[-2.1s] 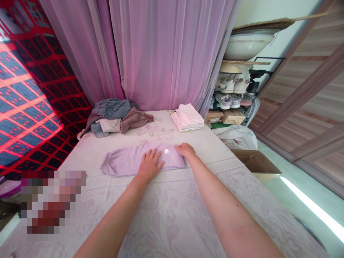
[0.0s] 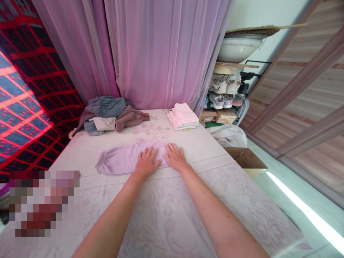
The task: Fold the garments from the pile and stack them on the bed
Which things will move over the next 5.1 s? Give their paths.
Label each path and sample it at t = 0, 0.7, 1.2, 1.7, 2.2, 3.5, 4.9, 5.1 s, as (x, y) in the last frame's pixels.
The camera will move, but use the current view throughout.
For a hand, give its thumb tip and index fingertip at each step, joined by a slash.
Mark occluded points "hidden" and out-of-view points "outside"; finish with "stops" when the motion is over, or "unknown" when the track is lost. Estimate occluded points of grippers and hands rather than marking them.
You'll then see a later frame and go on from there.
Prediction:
lilac pants: (136, 157) (136, 157) (136, 157) (136, 158) (135, 157) (135, 157) (134, 155) (125, 154)
right hand: (163, 154)/(165, 146) (184, 162)/(181, 158) (172, 147)/(176, 150) (177, 146)/(179, 145) (173, 151)/(172, 145) (166, 156)/(166, 148) (173, 160)/(168, 158) (172, 161)/(168, 161)

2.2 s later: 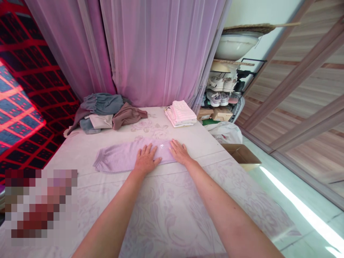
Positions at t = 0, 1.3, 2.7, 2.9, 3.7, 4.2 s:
lilac pants: (134, 154) (134, 155) (134, 153) (124, 152) (121, 156) (122, 153)
left hand: (161, 158)/(156, 147) (160, 157)/(156, 147) (135, 140)/(137, 140) (113, 144)/(115, 144) (106, 155)/(104, 147) (123, 158)/(118, 150)
right hand: (172, 148)/(171, 142) (165, 153)/(166, 145) (173, 156)/(168, 155) (172, 158)/(168, 158) (165, 161)/(163, 160) (125, 159)/(124, 150)

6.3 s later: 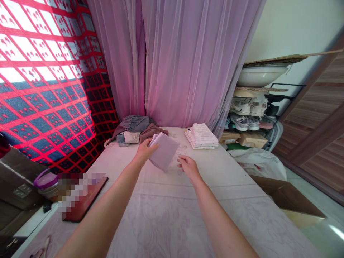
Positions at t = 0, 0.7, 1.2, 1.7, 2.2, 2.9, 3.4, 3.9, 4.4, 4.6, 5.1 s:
lilac pants: (163, 151) (163, 164) (164, 165) (163, 164) (163, 166) (162, 164) (156, 164) (155, 168) (167, 162) (174, 177) (175, 178)
left hand: (158, 145)/(156, 141) (169, 179)/(173, 170) (169, 184)/(173, 174) (169, 182)/(173, 174) (162, 186)/(166, 174) (160, 184)/(161, 176) (150, 172)/(152, 170) (149, 172)/(151, 169) (133, 166)/(135, 166) (139, 169)/(138, 168) (160, 187)/(161, 180)
right hand: (179, 159)/(177, 158) (184, 166)/(182, 164) (181, 170)/(180, 172) (179, 175)/(179, 169) (178, 183)/(176, 170) (170, 181)/(165, 172) (152, 175)/(154, 169) (157, 167)/(156, 170) (196, 141)/(195, 141) (206, 159)/(204, 160) (207, 168)/(210, 167)

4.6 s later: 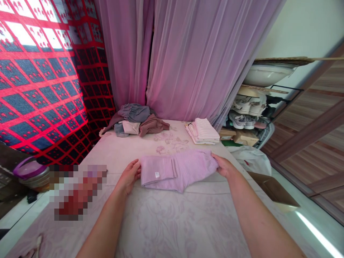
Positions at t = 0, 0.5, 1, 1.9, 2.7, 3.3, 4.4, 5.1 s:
lilac pants: (178, 170) (177, 171) (178, 171) (178, 175) (184, 153) (160, 127) (174, 171) (183, 162)
left hand: (141, 162)/(140, 160) (164, 180)/(165, 173) (163, 174)/(165, 173) (162, 161)/(162, 156) (190, 182)/(169, 164) (142, 129)/(143, 129) (135, 153)/(127, 153) (144, 143)/(138, 139)
right hand: (209, 153)/(207, 154) (208, 163)/(210, 161) (208, 164)/(210, 161) (168, 156)/(161, 153) (183, 100)/(179, 99) (212, 95)/(211, 92) (221, 170)/(227, 167) (231, 173)/(240, 169)

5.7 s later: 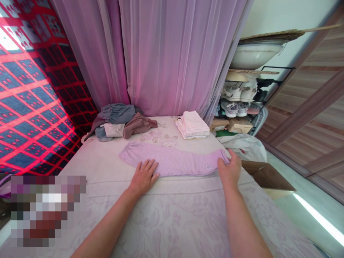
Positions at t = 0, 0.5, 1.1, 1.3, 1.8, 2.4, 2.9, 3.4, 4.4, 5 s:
lilac pants: (171, 161) (157, 159) (156, 158) (155, 158) (157, 158) (158, 160) (159, 159) (160, 159) (146, 149) (142, 156)
right hand: (220, 159)/(227, 149) (168, 159)/(166, 148) (164, 160)/(162, 150) (160, 160)/(160, 153) (182, 157)/(181, 151) (190, 161)/(191, 165) (191, 167)/(194, 167) (192, 165)/(193, 158) (197, 161)/(195, 155) (197, 162)/(195, 158)

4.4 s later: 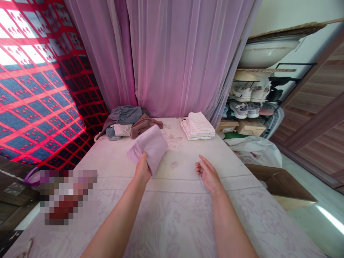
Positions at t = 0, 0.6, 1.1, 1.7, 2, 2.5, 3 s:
lilac pants: (150, 148) (146, 155) (148, 151) (150, 146) (153, 143) (154, 139) (153, 154)
left hand: (146, 152)/(149, 150) (133, 159)/(134, 157) unknown
right hand: (199, 161)/(199, 156) (200, 162)/(198, 159) (200, 162)/(198, 159) (199, 162)/(198, 159) (199, 162)/(198, 159) (199, 162)/(197, 159) (151, 166)/(152, 152)

